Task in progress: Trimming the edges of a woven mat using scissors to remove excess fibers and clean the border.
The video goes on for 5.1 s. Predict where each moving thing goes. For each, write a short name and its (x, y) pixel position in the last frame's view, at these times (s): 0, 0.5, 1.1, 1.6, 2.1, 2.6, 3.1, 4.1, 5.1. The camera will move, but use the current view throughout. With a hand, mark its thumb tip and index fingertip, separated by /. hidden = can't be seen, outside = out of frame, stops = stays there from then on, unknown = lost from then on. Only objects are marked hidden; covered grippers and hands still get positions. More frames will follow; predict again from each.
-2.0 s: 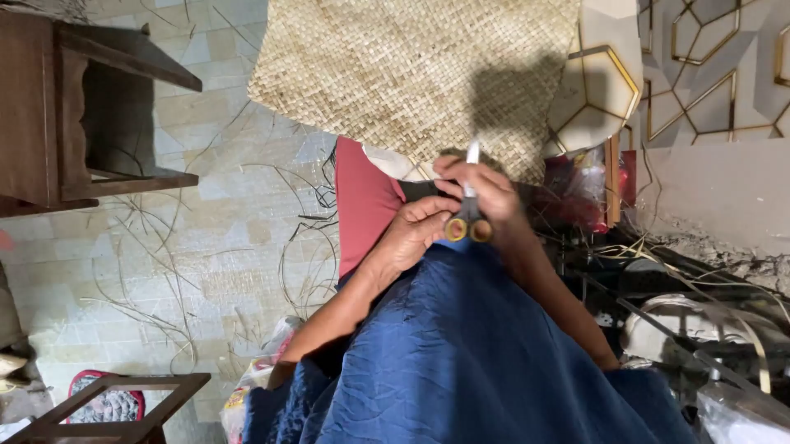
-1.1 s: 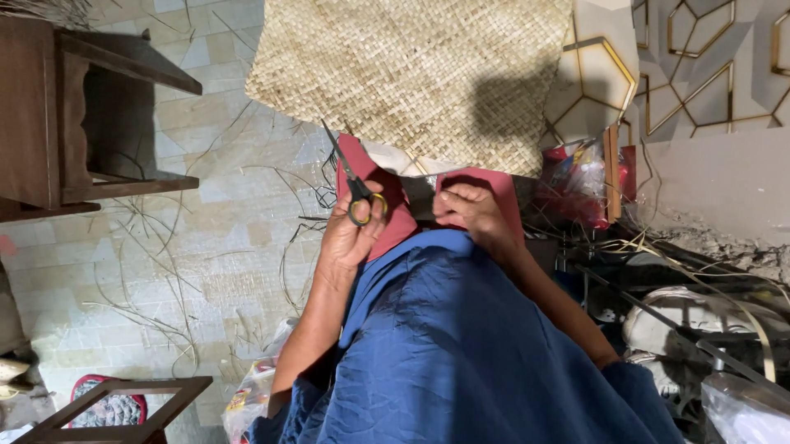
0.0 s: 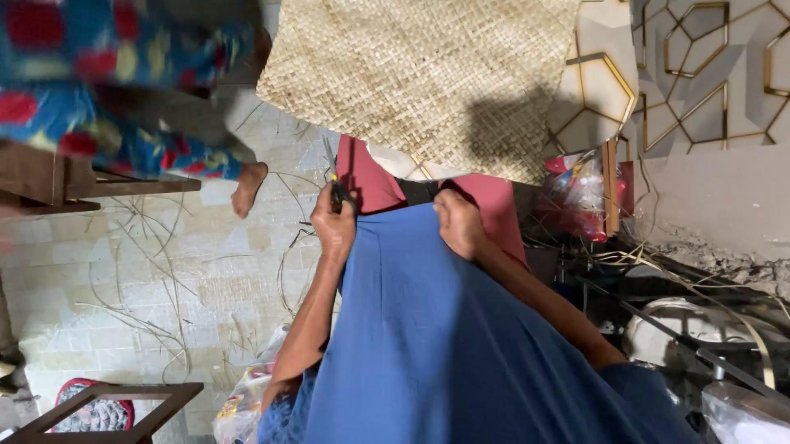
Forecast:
black and yellow scissors: (334, 180) (358, 179) (383, 173) (397, 175) (402, 171) (403, 170) (395, 151) (405, 185) (405, 184)
left hand: (347, 196)/(335, 180) (386, 190)/(368, 177) (386, 207)/(374, 180) (380, 198)/(374, 174) (378, 187)/(381, 172) (376, 187)/(380, 172) (409, 183)/(401, 167) (392, 220)/(384, 187) (384, 211)/(382, 188)
right hand: (434, 203)/(437, 204) (440, 172)/(446, 170) (437, 152)/(437, 150) (431, 170)/(433, 160) (428, 173)/(433, 158) (430, 175)/(433, 162) (428, 176)/(434, 160) (427, 175)/(426, 170) (428, 176)/(427, 165)

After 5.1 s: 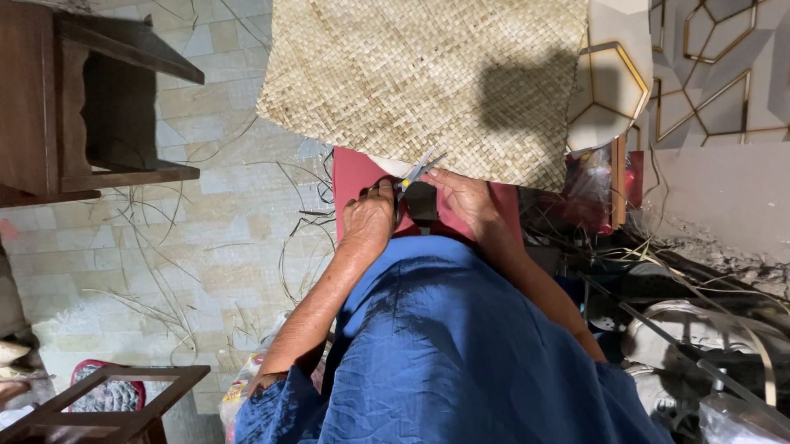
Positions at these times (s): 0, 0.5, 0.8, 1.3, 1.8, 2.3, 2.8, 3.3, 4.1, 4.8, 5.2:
black and yellow scissors: (406, 181) (405, 177) (405, 176) (382, 165) (317, 146) (313, 145) (313, 137) (304, 135) (442, 145) stops
woven straw mat: (423, 72) (423, 72) (423, 72) (422, 73) (420, 71) (417, 74) (418, 73) (409, 76) (416, 56) (402, 56) (401, 62)
left hand: (384, 210)/(382, 185) (378, 198)/(381, 181) (378, 199)/(381, 181) (407, 182)/(397, 170) (349, 142)/(331, 145) (351, 144)/(333, 148) (356, 145)/(336, 150) (336, 147)/(323, 150) (452, 142)/(437, 113) (445, 148)/(440, 119) (446, 148)/(440, 119)
right hand: (429, 175)/(429, 163) (429, 175)/(429, 165) (432, 176)/(435, 158) (431, 177)/(435, 159) (434, 169)/(432, 168) (442, 168)/(446, 167) (458, 162)/(459, 170) (515, 192)/(521, 204) (459, 179)/(460, 183) (513, 184)/(511, 179) (516, 176)/(513, 171)

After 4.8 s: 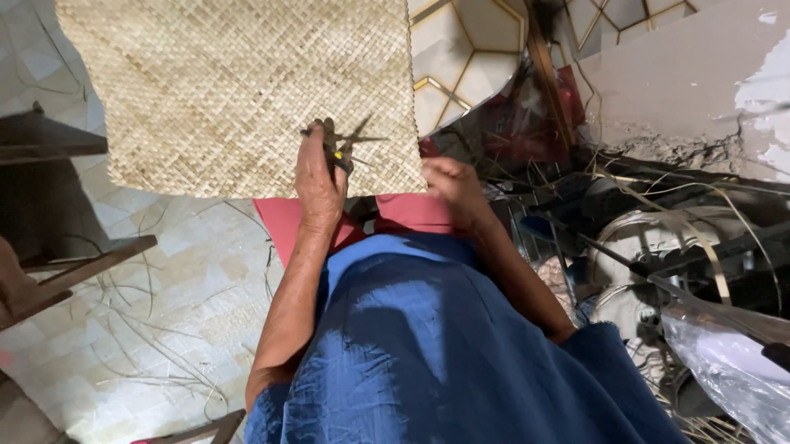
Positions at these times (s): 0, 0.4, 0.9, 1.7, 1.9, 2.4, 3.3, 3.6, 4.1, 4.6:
black and yellow scissors: (339, 154) (341, 154) (343, 152) (285, 186) (226, 208) (285, 164) (204, 232) (198, 221) (208, 236) (258, 213)
woven straw mat: (253, 80) (254, 86) (254, 86) (251, 79) (259, 66) (265, 20) outside outside (411, 40) (402, 60)
left hand: (343, 153)/(322, 128) (343, 153)/(322, 129) (341, 155)/(323, 130) (316, 176)/(269, 160) (263, 191)/(222, 187) (284, 163)/(282, 147) (239, 221)/(201, 219) (238, 214)/(210, 207) (250, 227)/(227, 229) (290, 211)/(268, 204)
right hand: (422, 166)/(422, 159) (422, 157)/(421, 151) (425, 160)/(424, 150) (429, 149)/(435, 143) (455, 150)/(452, 132) (503, 71)/(503, 63) (384, 41)/(383, 47) (330, 27)/(324, 31) (362, 179)/(347, 155) (368, 221)/(356, 189)

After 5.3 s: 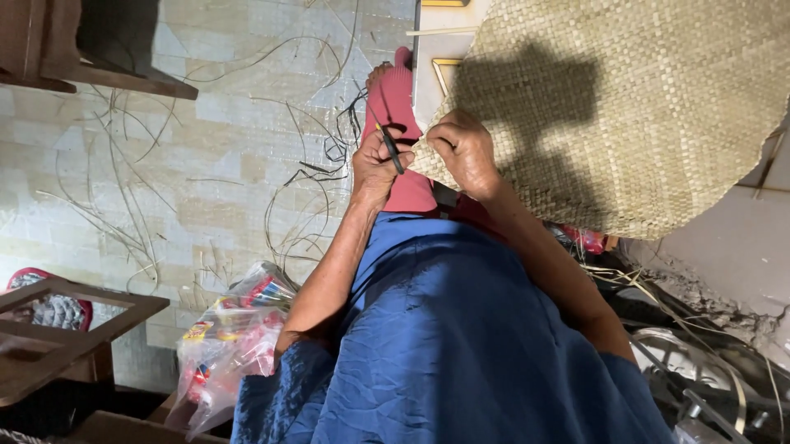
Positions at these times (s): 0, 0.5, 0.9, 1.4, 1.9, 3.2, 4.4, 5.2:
black and yellow scissors: (384, 133) (376, 131) (386, 138) (397, 149) (398, 148) (402, 149) (373, 116) (362, 125)
woven straw mat: (617, 92) (620, 87) (628, 89) (624, 92) (624, 94) (618, 95) (603, 103) (559, 90)
left hand: (416, 156)/(399, 133) (413, 154)/(398, 133) (419, 160)/(407, 138) (373, 175)/(377, 150) (364, 156)/(379, 136) (367, 157)/(381, 140) (403, 137)/(382, 109) (403, 132)/(386, 126)
right hand: (426, 139)/(426, 139) (435, 225)/(428, 232) (443, 172)/(410, 174) (443, 169)/(415, 170) (441, 171)/(421, 172) (439, 171)/(423, 176) (564, 210)/(569, 204) (507, 205)/(494, 212)

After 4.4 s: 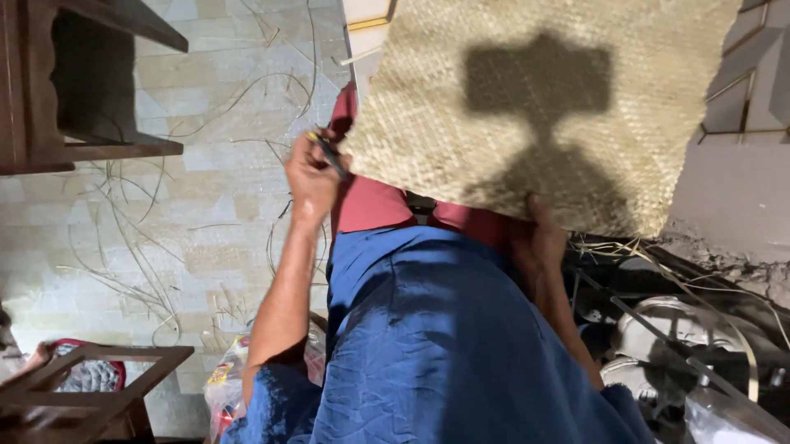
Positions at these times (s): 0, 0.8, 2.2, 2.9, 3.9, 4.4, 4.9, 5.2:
black and yellow scissors: (321, 144) (315, 153) (320, 139) (335, 146) (351, 154) (349, 152) (355, 151) (330, 137)
woven straw mat: (541, 86) (497, 82) (452, 77) (443, 80) (438, 75) (440, 75) (454, 61) (456, 60)
left hand: (355, 157)/(328, 136) (356, 152)/(339, 150) (362, 142)/(340, 145) (381, 154)/(357, 157) (393, 166)/(374, 158) (389, 166)/(375, 158) (396, 161)/(380, 157) (375, 146)/(356, 141)
right hand: (531, 197)/(538, 189) (475, 201)/(465, 211) (482, 208)/(491, 202) (467, 215)/(484, 212) (449, 200)/(455, 218) (456, 208)/(475, 217) (463, 201)/(478, 216) (474, 209)/(490, 231)

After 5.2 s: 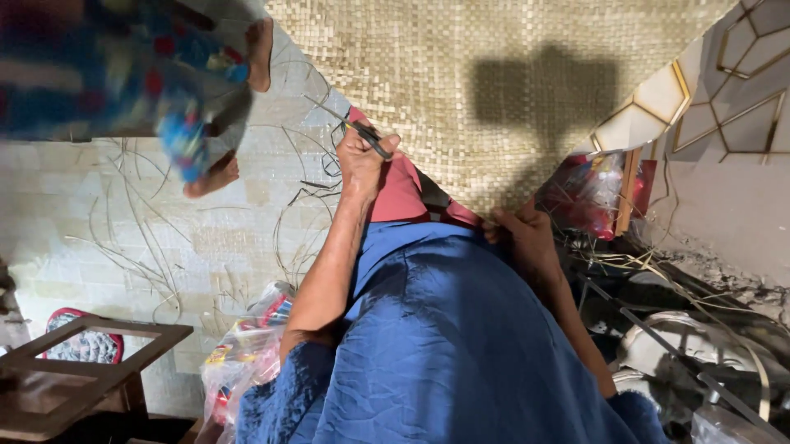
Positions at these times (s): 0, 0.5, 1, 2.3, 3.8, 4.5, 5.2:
black and yellow scissors: (353, 125) (338, 117) (368, 132) (335, 122) (328, 140) (369, 178) (355, 180)
woven straw mat: (488, 55) (495, 61) (502, 63) (515, 34) (463, 44) (446, 59) (441, 59)
left hand: (397, 137)/(378, 130) (382, 122)/(360, 115) (405, 146)/(386, 133) (375, 126)/(354, 116) (371, 148)/(325, 119) (433, 177)/(402, 180) (414, 191)/(388, 195)
right hand: (492, 208)/(506, 231) (503, 213)/(523, 234) (506, 211)/(530, 232) (513, 220)/(530, 235) (466, 187)/(477, 183) (438, 175)/(448, 172) (464, 185)/(460, 168)

